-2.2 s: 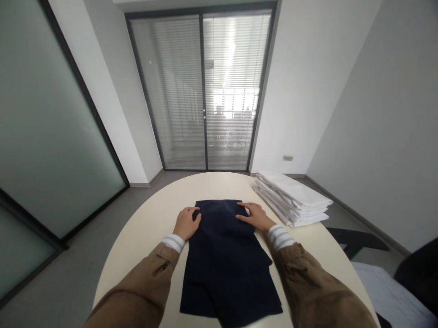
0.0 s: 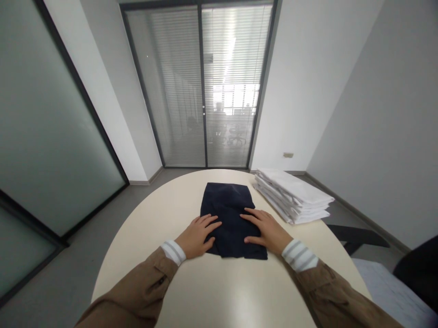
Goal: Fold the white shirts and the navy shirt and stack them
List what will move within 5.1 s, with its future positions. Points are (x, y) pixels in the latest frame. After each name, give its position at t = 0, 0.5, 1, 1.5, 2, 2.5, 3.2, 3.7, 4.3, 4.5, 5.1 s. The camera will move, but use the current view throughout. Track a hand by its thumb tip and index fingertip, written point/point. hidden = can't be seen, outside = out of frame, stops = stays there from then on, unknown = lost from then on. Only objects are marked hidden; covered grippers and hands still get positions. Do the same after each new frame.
left hand: (212, 240)/(223, 224) (209, 222)/(215, 221) (209, 222)/(208, 224) (219, 248)/(220, 232) (205, 217)/(202, 211) (217, 231)/(210, 216) (214, 228)/(210, 214) (211, 218)/(210, 213) (213, 235)/(213, 224) (210, 236)/(212, 220) (221, 247)/(230, 231)
right hand: (246, 241)/(240, 217) (259, 224)/(246, 214) (255, 220)/(252, 226) (249, 239)/(245, 226) (255, 216)/(255, 214) (250, 230)/(247, 219) (251, 227)/(250, 214) (250, 214)/(251, 206) (253, 232)/(253, 224) (248, 236)/(243, 224) (242, 234)/(236, 223)

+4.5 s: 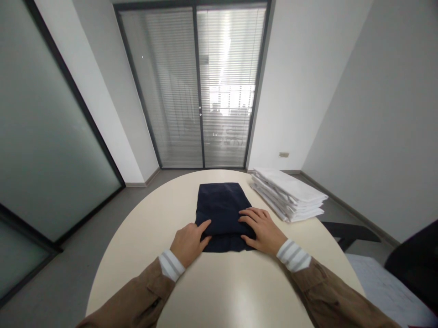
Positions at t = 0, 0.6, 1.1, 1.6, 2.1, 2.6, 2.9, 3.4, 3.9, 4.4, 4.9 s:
navy shirt: (224, 216) (225, 214) (225, 216) (226, 216) (226, 216) (225, 218) (226, 221) (225, 222) (228, 225) (223, 253) (225, 257)
left hand: (208, 236)/(210, 221) (218, 247)/(227, 231) (218, 247)/(226, 226) (221, 239)/(224, 236) (221, 249)/(223, 250) (220, 262)/(223, 257) (216, 261)/(219, 256) (219, 253)/(216, 252) (217, 269)/(230, 247) (203, 214)/(205, 205) (196, 206)/(199, 198)
right hand: (246, 236)/(240, 224) (239, 234)/(233, 223) (234, 234)/(232, 232) (233, 244)/(223, 227) (234, 250)/(225, 237) (238, 255)/(232, 249) (241, 261)/(235, 255) (239, 257)/(236, 258) (239, 256)/(229, 242) (239, 290)/(222, 256) (249, 206)/(245, 199)

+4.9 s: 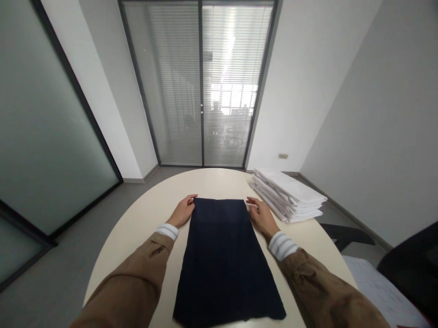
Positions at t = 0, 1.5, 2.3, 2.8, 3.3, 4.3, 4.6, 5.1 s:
navy shirt: (224, 255) (226, 252) (226, 254) (226, 253) (226, 251) (228, 229) (226, 228) (227, 224)
left hand: (197, 203)/(199, 196) (201, 198)/(200, 188) (209, 217)/(212, 206) (216, 226)/(219, 213) (204, 208)/(196, 195) (207, 211)/(206, 198) (209, 213)/(208, 201) (206, 208)/(204, 201)
right hand: (250, 205)/(246, 198) (240, 198)/(237, 194) (221, 232)/(216, 212) (237, 207)/(240, 196) (243, 201)/(242, 191) (240, 208)/(239, 199) (244, 218)/(240, 199) (246, 213)/(243, 203)

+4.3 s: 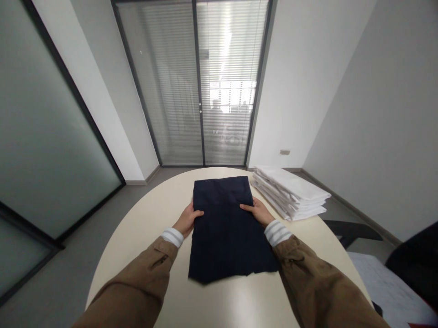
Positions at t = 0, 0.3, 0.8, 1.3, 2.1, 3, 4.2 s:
left hand: (206, 211)/(205, 198) (207, 213)/(207, 201) (204, 208)/(203, 201) (202, 204)/(200, 202) (203, 204)/(201, 200) (202, 214)/(207, 206) (221, 228)/(225, 211)
right hand: (239, 207)/(239, 198) (244, 217)/(240, 198) (245, 212)/(242, 202) unknown

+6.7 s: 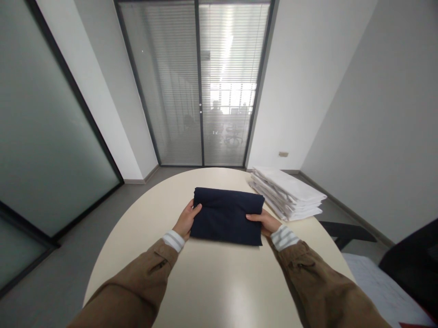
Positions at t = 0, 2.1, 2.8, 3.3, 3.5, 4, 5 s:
navy shirt: (227, 216) (286, 177) stops
left hand: (203, 204)/(204, 196) (201, 209)/(198, 201) (204, 213)/(204, 206) (205, 219)/(209, 212) stops
right hand: (246, 216)/(241, 206) (305, 183)/(332, 176) unknown

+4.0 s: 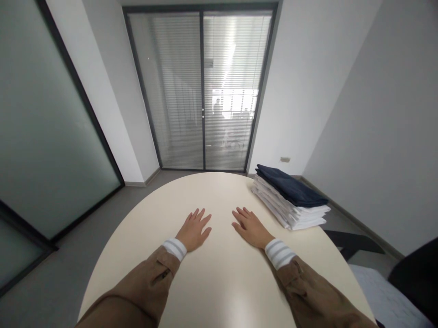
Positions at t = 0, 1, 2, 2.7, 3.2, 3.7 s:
navy shirt: (291, 188) (291, 188) (290, 186) (233, 223) (237, 235) (237, 237)
right hand: (234, 224)/(233, 212) (235, 224)/(234, 212) (291, 196)/(294, 191) (243, 221)/(239, 211) (258, 203)/(250, 215) (241, 235)/(234, 208)

